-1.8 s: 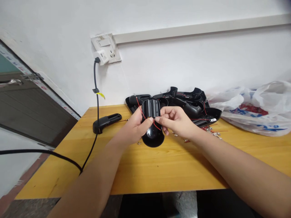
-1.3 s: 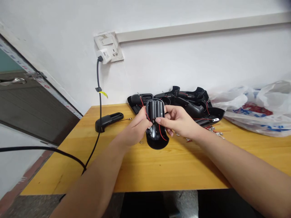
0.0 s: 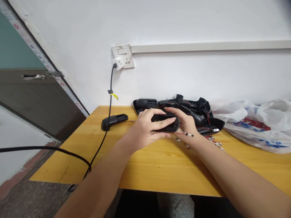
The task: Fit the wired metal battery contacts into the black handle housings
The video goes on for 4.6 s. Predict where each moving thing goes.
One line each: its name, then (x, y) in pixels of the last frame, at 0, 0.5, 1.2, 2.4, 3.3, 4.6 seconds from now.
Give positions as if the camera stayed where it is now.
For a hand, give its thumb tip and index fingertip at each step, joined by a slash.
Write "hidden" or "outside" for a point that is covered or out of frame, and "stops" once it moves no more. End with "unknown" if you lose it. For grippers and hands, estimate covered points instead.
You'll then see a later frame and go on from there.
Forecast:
black handle housing: (165, 122) (121, 120) (114, 130) stops
black handle housing: hidden (159, 113) (159, 113) (161, 109) (137, 125) (159, 136)
small metal battery contact: hidden hidden hidden hidden (151, 129) (164, 109)
left hand: (168, 135)/(175, 122) (133, 120)/(125, 114) (140, 120)/(140, 113) (152, 110)/(153, 105) (139, 103)/(145, 103) (162, 124)/(162, 123)
right hand: (165, 125)/(165, 111) (162, 120)/(162, 115) (165, 121)/(166, 106) (168, 114)/(170, 102) (151, 130)/(152, 130) (167, 113)/(166, 111)

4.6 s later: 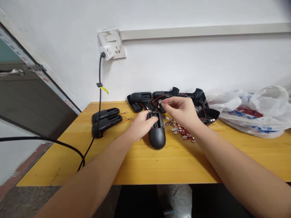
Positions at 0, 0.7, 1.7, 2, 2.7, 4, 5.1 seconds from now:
black handle housing: (156, 130) (156, 128) (156, 129) (158, 132) (158, 132) (148, 120) (148, 121)
small metal battery contact: (160, 102) (155, 111) (156, 111) (155, 114) (155, 113) hidden hidden
left hand: (158, 118)/(158, 117) (162, 121)/(159, 114) (155, 111)/(154, 119) (155, 115)/(150, 123) (156, 113)/(152, 122) (146, 111)/(155, 110) (147, 112)/(156, 110)
right hand: (163, 106)/(161, 104) (161, 113)/(155, 113) (159, 113)/(155, 113) (158, 114)/(156, 118) (158, 115)/(158, 118) (197, 114)/(198, 115) (184, 131)/(185, 133)

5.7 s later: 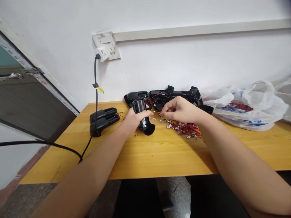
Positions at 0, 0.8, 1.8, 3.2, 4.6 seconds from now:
black handle housing: (143, 117) (145, 116) (143, 115) (148, 113) (148, 115)
red wire with metal battery contact: (158, 113) (150, 113) (148, 111) (153, 104) (149, 106)
left hand: (152, 111)/(149, 108) (137, 99)/(148, 101) (155, 122)/(152, 107) (151, 107)/(151, 110) (151, 110)/(150, 113)
right hand: (164, 115)/(164, 119) (150, 112)/(153, 119) (151, 119)/(156, 127) (150, 109)/(155, 111) (150, 110)/(159, 113)

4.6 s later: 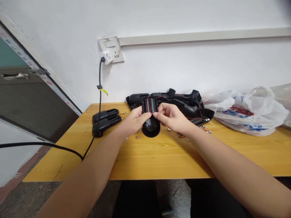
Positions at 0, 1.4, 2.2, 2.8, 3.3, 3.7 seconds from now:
black handle housing: (150, 117) (151, 120) (144, 117) (146, 123) (136, 112) (145, 122)
small metal battery contact: hidden hidden hidden hidden (151, 121) (158, 105)
left hand: (153, 113)/(152, 116) (150, 127)/(153, 114) (144, 105)/(149, 109) (152, 110)/(158, 111) (129, 96)/(141, 97) (145, 105)/(153, 109)
right hand: (152, 113)/(161, 116) (149, 121)/(153, 119) (153, 115)/(151, 110) (155, 111)/(155, 122) (154, 121)/(154, 123) (160, 106)/(158, 109)

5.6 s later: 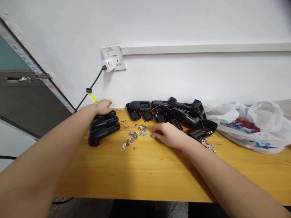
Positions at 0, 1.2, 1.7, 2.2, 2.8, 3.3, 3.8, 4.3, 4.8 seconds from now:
black handle housing: (139, 106) (156, 133) (157, 142) (157, 139) (164, 147) (166, 150) (153, 134) (149, 134) (126, 113)
small metal battery contact: (152, 134) (164, 109) (154, 122) (156, 121) (156, 123) (157, 125) hidden hidden hidden
left hand: (117, 109)/(113, 105) (165, 127)/(156, 122) (170, 138)/(162, 130) (170, 137)/(161, 125) (156, 127)/(154, 135) (155, 129)/(153, 136) (147, 125)/(151, 111) (159, 135)/(160, 127) (133, 113)/(135, 113)
right hand: (155, 136)/(155, 139) (167, 111)/(163, 109) (159, 122)/(156, 124) (158, 122)/(160, 120) (159, 126)/(160, 128) (161, 128)/(163, 128) (164, 113)/(164, 114) (157, 128)/(159, 132) (172, 137)/(168, 138)

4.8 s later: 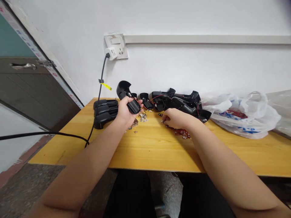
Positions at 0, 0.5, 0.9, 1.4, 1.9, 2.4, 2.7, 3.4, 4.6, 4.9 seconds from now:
black handle housing: (128, 97) (126, 96) (128, 97) (119, 94) (118, 94) (118, 94) (119, 94) (123, 95) (135, 95) (134, 95)
small metal spring contact: (135, 132) (135, 132) (135, 132) (135, 132) (136, 135) (143, 135) (149, 134) (148, 141) (148, 141) (151, 168)
left hand: (133, 99)/(135, 100) (133, 98)/(134, 100) (137, 101)/(136, 102) (129, 97)/(128, 99) (129, 97)/(128, 99) (129, 97)/(127, 99) (129, 98)/(128, 99) (133, 98)/(133, 99) (145, 104)/(143, 102) (144, 103)/(141, 101)
right hand: (168, 123)/(164, 124) (156, 117)/(155, 118) (153, 112)/(156, 115) (145, 132)/(145, 138) (139, 136)/(138, 142) (146, 134)/(146, 139) (153, 133)/(150, 138) (147, 137)/(146, 141) (148, 113)/(146, 123) (150, 126)/(150, 138)

